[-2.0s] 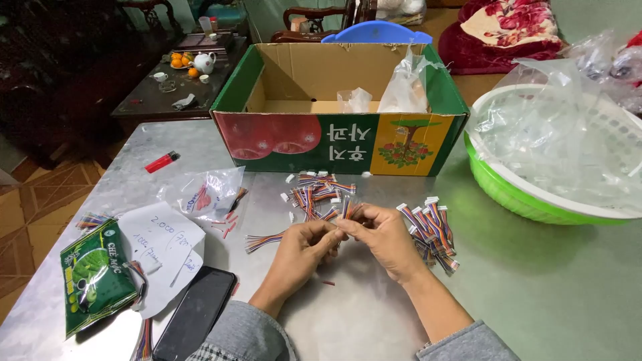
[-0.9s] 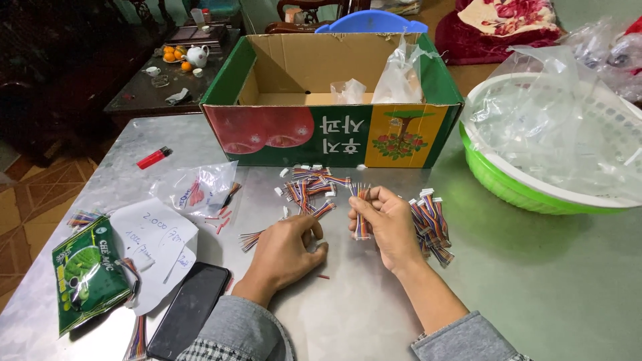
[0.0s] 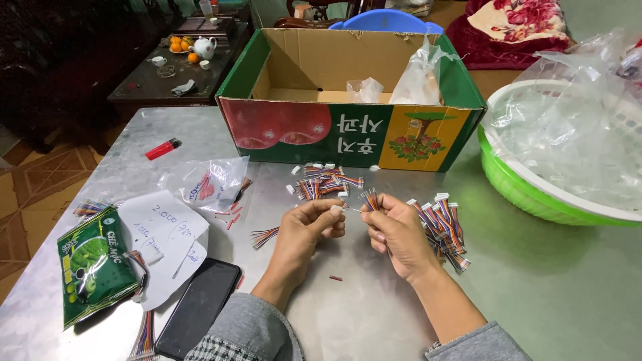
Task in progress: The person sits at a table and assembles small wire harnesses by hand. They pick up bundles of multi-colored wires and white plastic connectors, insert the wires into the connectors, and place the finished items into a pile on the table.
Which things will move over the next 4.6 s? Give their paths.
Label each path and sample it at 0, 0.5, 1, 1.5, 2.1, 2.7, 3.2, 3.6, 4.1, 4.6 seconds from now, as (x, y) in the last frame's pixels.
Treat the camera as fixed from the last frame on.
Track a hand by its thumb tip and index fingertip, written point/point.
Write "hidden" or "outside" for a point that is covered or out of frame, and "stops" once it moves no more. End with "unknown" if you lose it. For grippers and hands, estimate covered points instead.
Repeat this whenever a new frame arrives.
multi-colored wire bundle: (372, 204) (367, 211) (365, 214) (358, 212) (366, 209) (365, 210) (359, 212) stops
left hand: (341, 211)/(342, 204) (335, 208)/(339, 198) (339, 212)/(344, 202) (338, 212)/(344, 206) (346, 219)/(348, 203) (346, 222)/(350, 205) (339, 220)/(345, 207) (344, 212)/(347, 212) (346, 224)/(349, 205) (348, 224)/(351, 209)
right hand: (360, 215)/(361, 210) (348, 215)/(350, 214) (349, 222)/(350, 219) (349, 219)/(349, 220) (355, 219)/(357, 218) (351, 224)/(355, 222) (350, 222)/(351, 221) (349, 220)/(353, 215) (354, 222)/(358, 220) (345, 224)/(355, 222)

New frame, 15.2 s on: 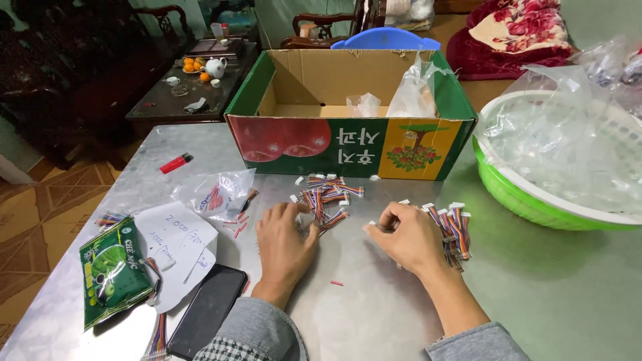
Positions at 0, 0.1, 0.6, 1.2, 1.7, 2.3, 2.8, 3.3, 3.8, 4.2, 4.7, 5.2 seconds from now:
multi-colored wire bundle: (383, 229) (384, 230) (387, 239) (392, 251) (392, 251) (392, 251) (392, 251) hidden hidden hidden hidden hidden
multi-colored wire bundle: (332, 222) (332, 222) (335, 236) (362, 203) (360, 222) (360, 221) (378, 203) (376, 204) (361, 216) (364, 216) (360, 220) (360, 223)
white plastic connector: hidden hidden hidden hidden hidden hidden (349, 251) (348, 234) (339, 226) (337, 219) stops
left hand: (312, 226)/(309, 213) (304, 225)/(305, 207) (310, 227)/(312, 222) (346, 243)/(347, 232) (352, 234)/(356, 236) (352, 231)/(356, 239) (342, 249)/(348, 236) (349, 238)/(351, 234) (344, 229)/(341, 218) (335, 218)/(339, 213) (339, 221)/(343, 211) (340, 223)/(345, 216)
right hand: (372, 231)/(382, 232) (368, 227)/(378, 223) (347, 235)/(347, 236) (362, 214)/(359, 209) (354, 219)/(355, 218) (363, 207)/(372, 213) (369, 203)/(370, 202) (362, 215)/(365, 213) (349, 230)/(352, 226) (349, 228)/(352, 223) (346, 232)/(352, 228) (343, 235)/(350, 231)

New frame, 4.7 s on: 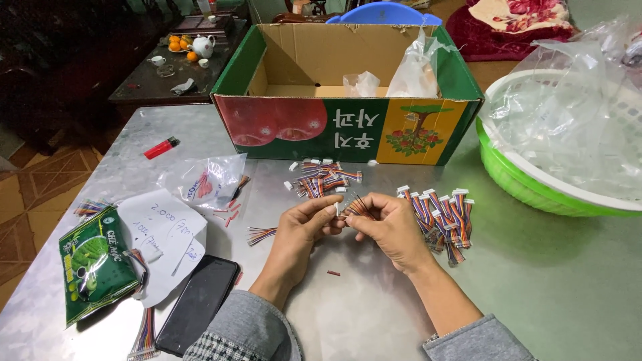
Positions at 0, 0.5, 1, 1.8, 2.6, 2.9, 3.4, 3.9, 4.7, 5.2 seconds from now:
left hand: (335, 209)/(339, 198) (336, 211)/(341, 204) (338, 209)/(342, 204) (341, 217)/(343, 199) (342, 213)/(345, 205) (343, 209)/(345, 207) (344, 219)/(346, 202) (342, 220)/(346, 202) (342, 215)/(345, 204) (343, 214)/(347, 206)

